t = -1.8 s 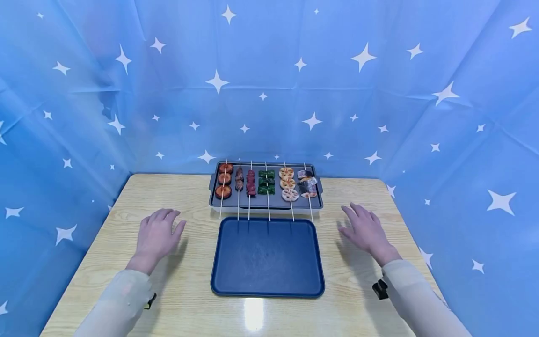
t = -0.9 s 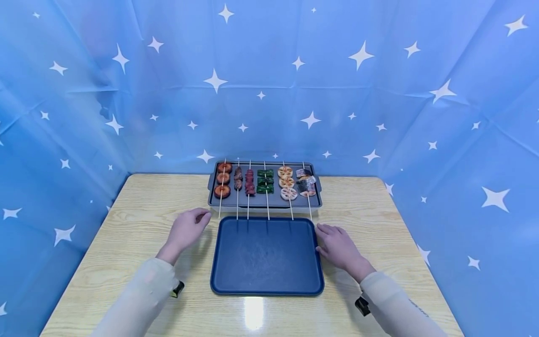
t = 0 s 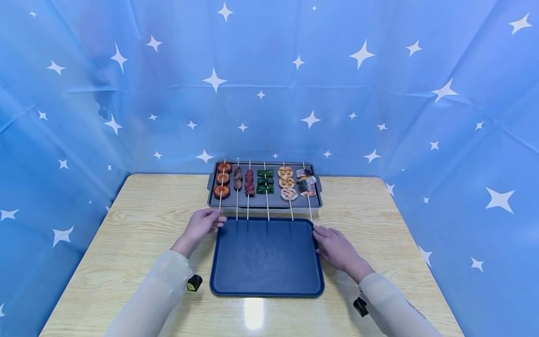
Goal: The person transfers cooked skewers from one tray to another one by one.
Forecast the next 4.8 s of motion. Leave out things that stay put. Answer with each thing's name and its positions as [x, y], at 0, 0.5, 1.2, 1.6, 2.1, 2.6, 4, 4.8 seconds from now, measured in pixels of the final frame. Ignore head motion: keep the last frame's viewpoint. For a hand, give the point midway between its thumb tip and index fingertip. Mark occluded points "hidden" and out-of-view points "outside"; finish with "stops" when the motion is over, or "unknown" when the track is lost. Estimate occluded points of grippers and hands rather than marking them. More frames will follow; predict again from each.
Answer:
orange-brown mushroom skewer: [222, 179] [223, 179] [223, 182] [218, 179] [208, 182] [207, 196] [220, 240] [228, 241]
left hand: [227, 211] [229, 209] [227, 210] [219, 213] [215, 222] [210, 238] [211, 290] [227, 287]

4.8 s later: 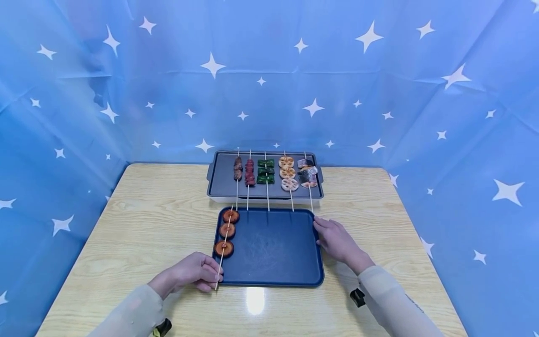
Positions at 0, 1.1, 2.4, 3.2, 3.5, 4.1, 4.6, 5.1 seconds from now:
brown meat skewer: [237, 169] [237, 169] [237, 169] [238, 169] [238, 168] [234, 161] [230, 161] [226, 169]
left hand: [227, 277] [221, 242] [242, 202] [245, 199] [244, 197] [240, 198] [233, 201] [228, 214]

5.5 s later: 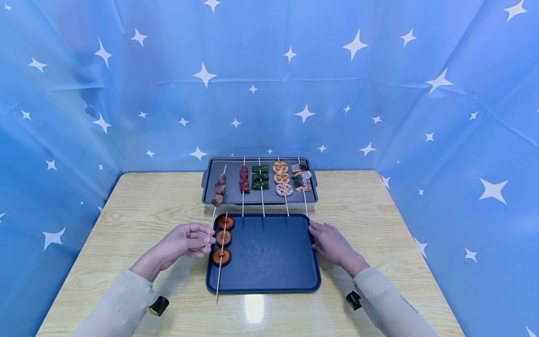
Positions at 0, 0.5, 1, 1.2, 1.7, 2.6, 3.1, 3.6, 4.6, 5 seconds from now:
brown meat skewer: [220, 191] [222, 207] [223, 223] [223, 226] [230, 234] [238, 235] stops
left hand: [218, 237] [214, 252] [212, 270] [213, 275] [219, 285] [241, 282] [244, 280] [242, 282] [236, 263] [234, 229]

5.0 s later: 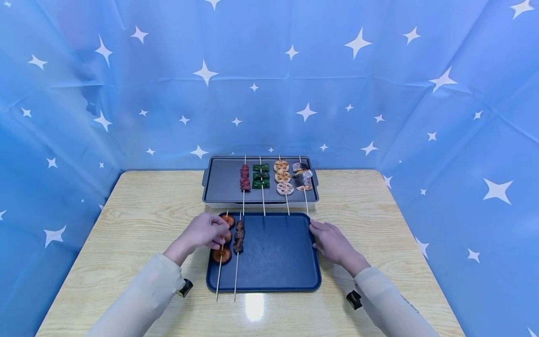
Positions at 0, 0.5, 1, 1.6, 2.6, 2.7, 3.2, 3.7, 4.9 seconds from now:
red meat skewer: [245, 178] [245, 178] [245, 178] [245, 178] [247, 178] [247, 177] [246, 170] [248, 168] [242, 200]
left hand: [235, 228] [241, 213] [248, 211] [253, 209] [254, 206] [254, 206] [252, 202] [251, 202] [240, 243]

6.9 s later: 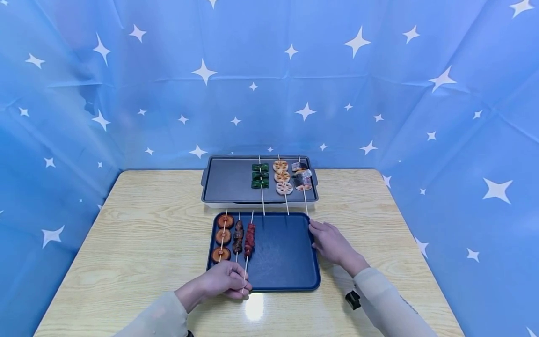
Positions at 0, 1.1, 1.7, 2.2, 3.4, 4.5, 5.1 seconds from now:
left hand: [253, 283] [259, 284] [254, 279] [247, 244] [265, 212] [272, 207] [273, 207]

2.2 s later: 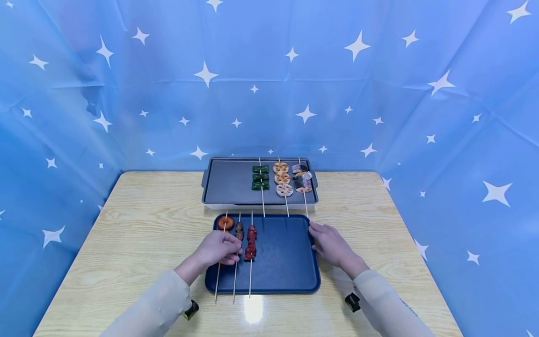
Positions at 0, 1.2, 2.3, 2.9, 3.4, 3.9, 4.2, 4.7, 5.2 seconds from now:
green pepper skewer: [260, 178] [260, 178] [261, 178] [262, 176] [262, 173] [261, 176] [260, 180] [256, 188] [260, 207]
left hand: [247, 246] [265, 214] [272, 208] [273, 209] [272, 212] [272, 220] [269, 225] [265, 233] [264, 255]

